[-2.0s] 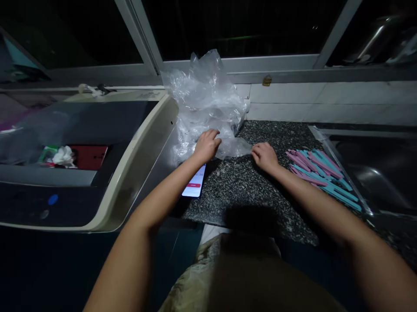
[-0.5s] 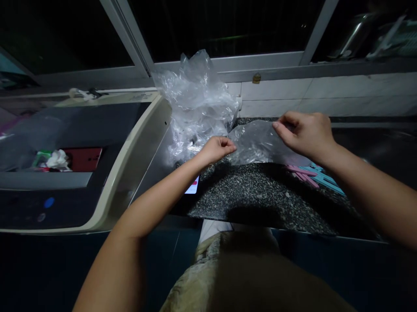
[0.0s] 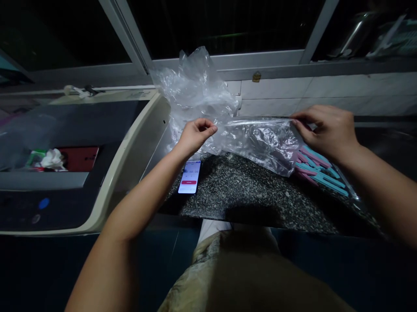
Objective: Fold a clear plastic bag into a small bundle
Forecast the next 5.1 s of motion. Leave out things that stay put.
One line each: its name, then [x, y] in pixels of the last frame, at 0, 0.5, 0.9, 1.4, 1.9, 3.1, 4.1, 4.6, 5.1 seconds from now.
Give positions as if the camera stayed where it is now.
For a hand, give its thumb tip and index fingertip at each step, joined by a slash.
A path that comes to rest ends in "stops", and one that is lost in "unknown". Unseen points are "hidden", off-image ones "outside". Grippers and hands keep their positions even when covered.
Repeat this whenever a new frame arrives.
clear plastic bag: [259, 144] [256, 163] [251, 173] [249, 179] [253, 183] [252, 190] [251, 179] stops
left hand: [217, 129]/[214, 131] [218, 153]/[213, 156] [221, 180]/[219, 182] [217, 187]/[216, 181] [221, 203]/[225, 202] [225, 220]/[229, 223] [227, 161]/[226, 162] [226, 181]/[226, 171] [238, 190]/[239, 187]
right hand: [293, 121]/[289, 120] [290, 146]/[286, 144] [275, 176]/[271, 176] [286, 188]/[281, 184] [290, 216]/[284, 216] [242, 160]/[234, 156] [274, 178]/[274, 183] [269, 173]/[272, 178] [272, 161]/[270, 160]

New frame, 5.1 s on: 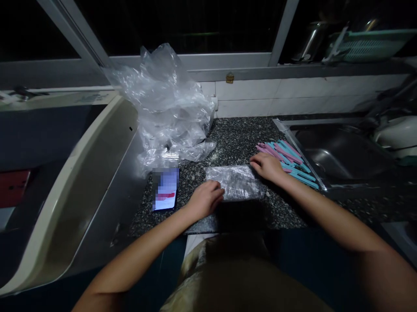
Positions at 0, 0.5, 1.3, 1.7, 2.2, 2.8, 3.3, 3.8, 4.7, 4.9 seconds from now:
clear plastic bag: [235, 185] [234, 186] [230, 190] [230, 193] [231, 196] [230, 207] [227, 206] [223, 188] [225, 187] [224, 183]
left hand: [220, 197]/[222, 194] [225, 215]/[227, 211] [205, 190]/[205, 190] [208, 201]/[210, 195] [184, 194]/[183, 184] [211, 236]/[217, 217] [206, 214]/[210, 215] [205, 196]/[203, 205] [210, 195]/[211, 198] [205, 190]/[203, 196]
right hand: [252, 163]/[250, 162] [244, 167]/[244, 170] [246, 181]/[251, 185] [246, 182]/[246, 180] [258, 207]/[246, 199] [262, 228]/[246, 212] [249, 211]/[243, 209] [241, 190]/[248, 197] [237, 191]/[236, 184] [240, 177]/[243, 178]

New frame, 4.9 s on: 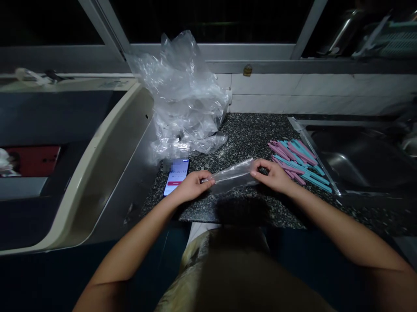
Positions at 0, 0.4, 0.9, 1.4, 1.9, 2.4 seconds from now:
clear plastic bag: [233, 176] [232, 176] [232, 192] [230, 193] [233, 191] [233, 185]
left hand: [214, 181]/[211, 187] [224, 176]/[222, 176] [213, 212]/[219, 193] [211, 208]/[219, 197] [217, 202]/[220, 202] [218, 192]/[219, 196]
right hand: [251, 171]/[253, 173] [244, 168]/[246, 167] [234, 176]/[233, 177] [244, 213]/[236, 193] [246, 203]/[238, 194] [248, 191]/[245, 194]

